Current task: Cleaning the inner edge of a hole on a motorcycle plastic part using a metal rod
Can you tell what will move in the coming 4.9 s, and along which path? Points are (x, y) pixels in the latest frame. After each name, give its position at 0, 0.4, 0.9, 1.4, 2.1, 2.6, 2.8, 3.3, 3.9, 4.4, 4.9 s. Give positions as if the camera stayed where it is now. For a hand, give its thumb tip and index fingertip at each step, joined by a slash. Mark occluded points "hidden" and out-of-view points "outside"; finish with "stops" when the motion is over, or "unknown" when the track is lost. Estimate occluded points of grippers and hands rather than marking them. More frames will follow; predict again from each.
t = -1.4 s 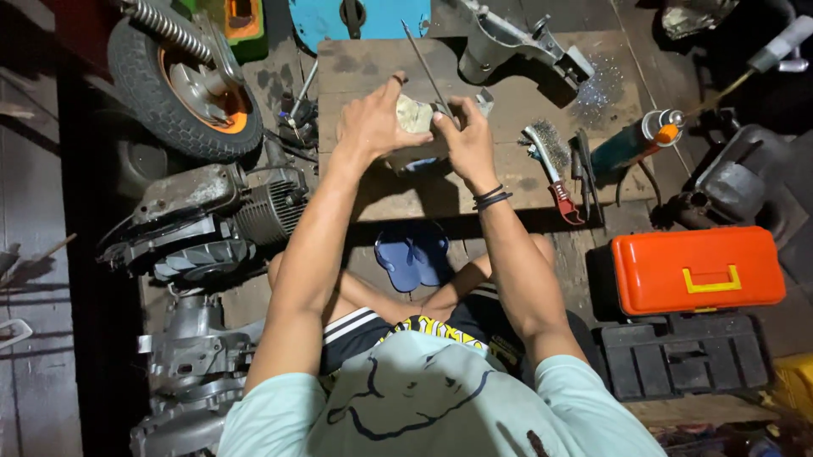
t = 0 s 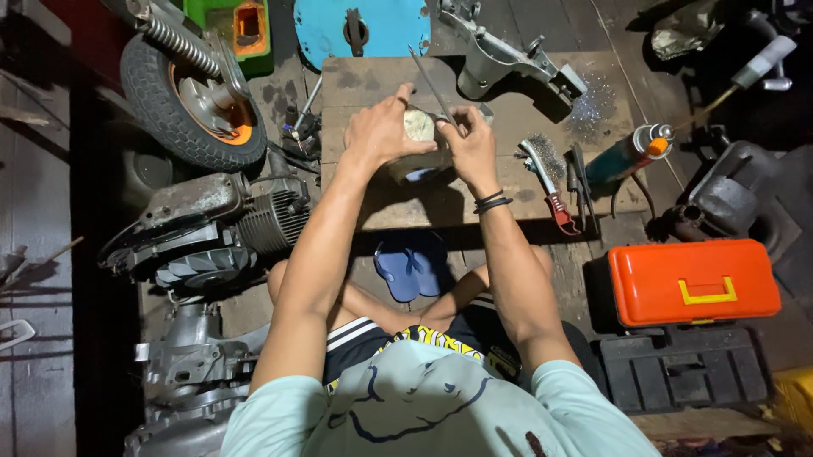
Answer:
thin metal rod: (434, 89) (438, 85) (534, 73) (445, 64) (542, 61) (507, 70) (486, 48) (505, 50) (524, 81) (525, 77) (519, 85)
right hand: (442, 122)/(449, 118) (441, 123)/(449, 108) (507, 103)/(510, 86) (467, 103)/(450, 99) (477, 101)/(486, 85) (478, 110)/(472, 91) (474, 109)/(472, 85) (474, 114)/(475, 102) (470, 109)/(472, 111) (466, 102)/(461, 93) (465, 107)/(460, 101)

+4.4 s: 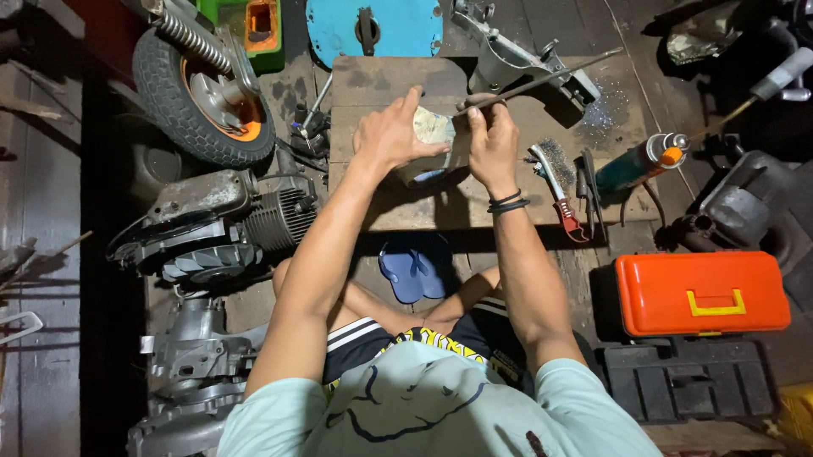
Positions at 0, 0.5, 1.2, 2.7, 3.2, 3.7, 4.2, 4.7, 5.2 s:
thin metal rod: (539, 83) (532, 90) (526, 94) (545, 114) (543, 112) (529, 86) (508, 119) (473, 151) (468, 182)
white plastic handlebar cover: (436, 140) (435, 141) (435, 141) (435, 142) (437, 143) (441, 156) (421, 169) (421, 172) (423, 175)
left hand: (450, 149)/(418, 91) (450, 148)/(419, 94) (448, 152)/(421, 92) (448, 154)/(419, 94) (449, 152)/(419, 95) (447, 157)/(414, 111) (404, 150)/(387, 150) (394, 153)/(367, 155) (398, 153)/(372, 149)
right hand: (478, 106)/(473, 97) (476, 112)/(472, 105) (472, 113)/(466, 107) (481, 112)/(473, 106) (489, 127)/(495, 111) (513, 138)/(508, 126) (507, 162)/(503, 163) (472, 181)/(473, 186) (465, 193)/(464, 169)

